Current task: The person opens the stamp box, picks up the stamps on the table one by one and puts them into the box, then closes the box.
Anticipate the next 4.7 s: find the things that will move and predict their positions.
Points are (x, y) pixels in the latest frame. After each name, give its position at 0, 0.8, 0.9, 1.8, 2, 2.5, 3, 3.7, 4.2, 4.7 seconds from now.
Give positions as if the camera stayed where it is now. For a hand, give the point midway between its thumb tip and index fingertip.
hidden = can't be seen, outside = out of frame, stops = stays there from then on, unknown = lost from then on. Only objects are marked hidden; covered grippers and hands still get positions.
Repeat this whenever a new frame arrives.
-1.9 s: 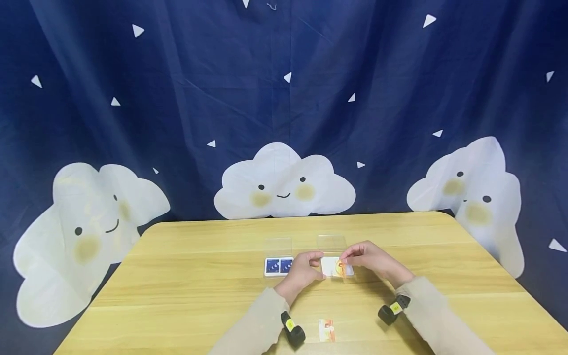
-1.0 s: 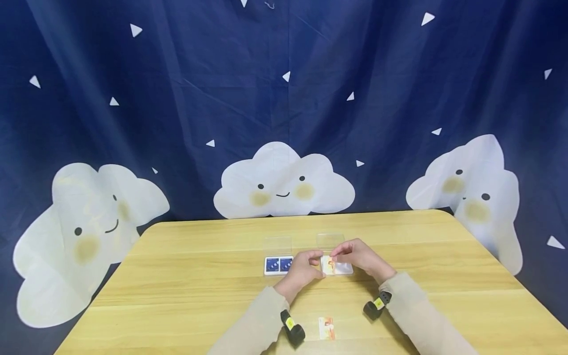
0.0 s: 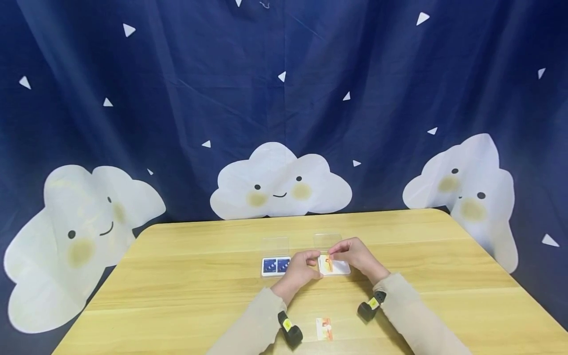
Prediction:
right hand: (329, 256) (330, 257) (330, 258) (327, 255) (326, 262) (329, 280) (331, 302) (327, 323) (324, 326) (324, 327)

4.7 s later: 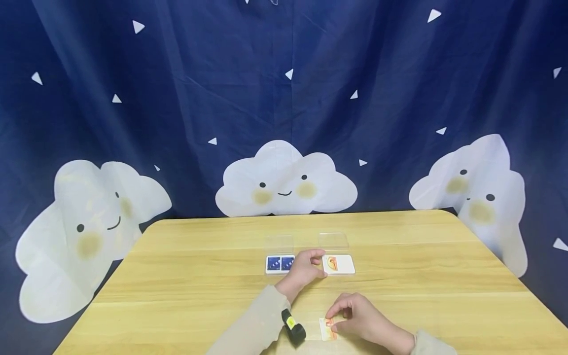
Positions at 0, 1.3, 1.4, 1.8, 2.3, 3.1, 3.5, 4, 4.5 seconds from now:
orange and white stamp: (328, 329) (329, 327) (331, 325) (336, 322) (341, 309) (352, 279) (352, 271) (350, 263) (348, 264)
right hand: (328, 326) (330, 321) (331, 319) (333, 314) (340, 301) (353, 271) (352, 262) (351, 257) (348, 256)

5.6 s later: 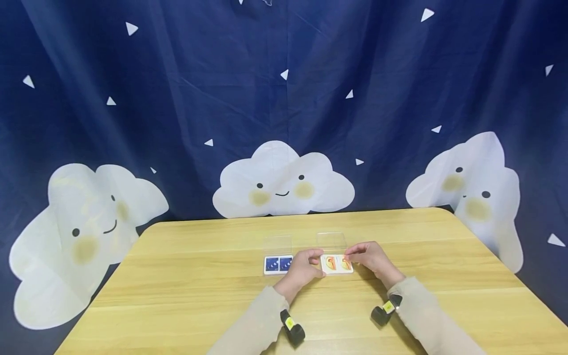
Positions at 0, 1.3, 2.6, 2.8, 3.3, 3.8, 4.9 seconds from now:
right hand: (345, 258) (344, 257) (342, 236) (341, 234) (339, 235) (338, 239) (336, 242)

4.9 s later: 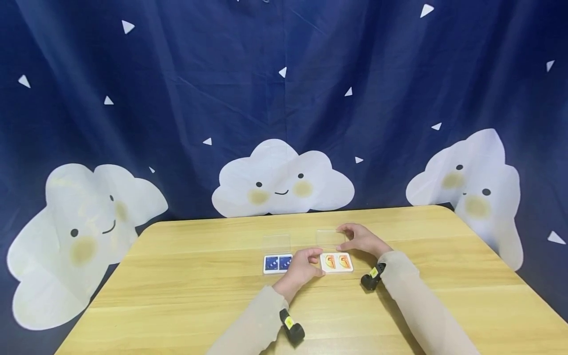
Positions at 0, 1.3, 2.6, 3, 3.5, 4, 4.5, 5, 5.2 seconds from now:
clear plastic box lid: (330, 238) (336, 245) (337, 260) stops
right hand: (336, 241) (343, 248) (344, 263) stops

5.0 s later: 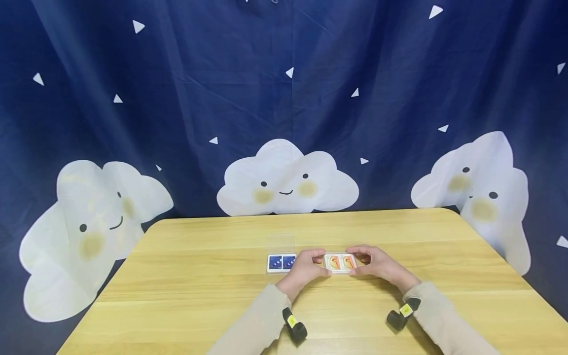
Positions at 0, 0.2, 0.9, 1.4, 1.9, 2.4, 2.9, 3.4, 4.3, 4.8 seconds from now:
left hand: (328, 265) (328, 264) (328, 264) (327, 264) (327, 264) (326, 264) (327, 264) (323, 262) (299, 251) (283, 251)
right hand: (347, 263) (349, 262) (354, 261) (353, 261) (352, 262) (351, 262) (352, 262) (354, 258) (339, 247) (322, 242)

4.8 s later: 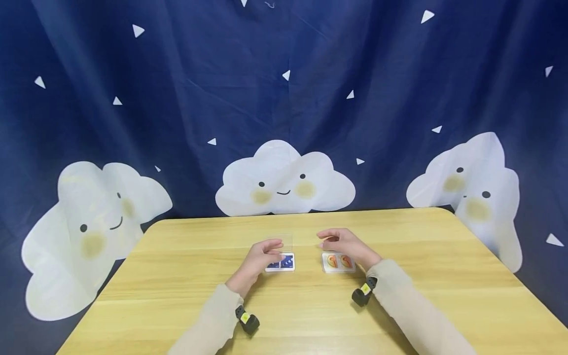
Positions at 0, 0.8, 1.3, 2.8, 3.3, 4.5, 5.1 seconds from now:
left hand: (280, 250) (268, 255) (265, 260) (266, 266) stops
right hand: (319, 241) (297, 239) (288, 240) stops

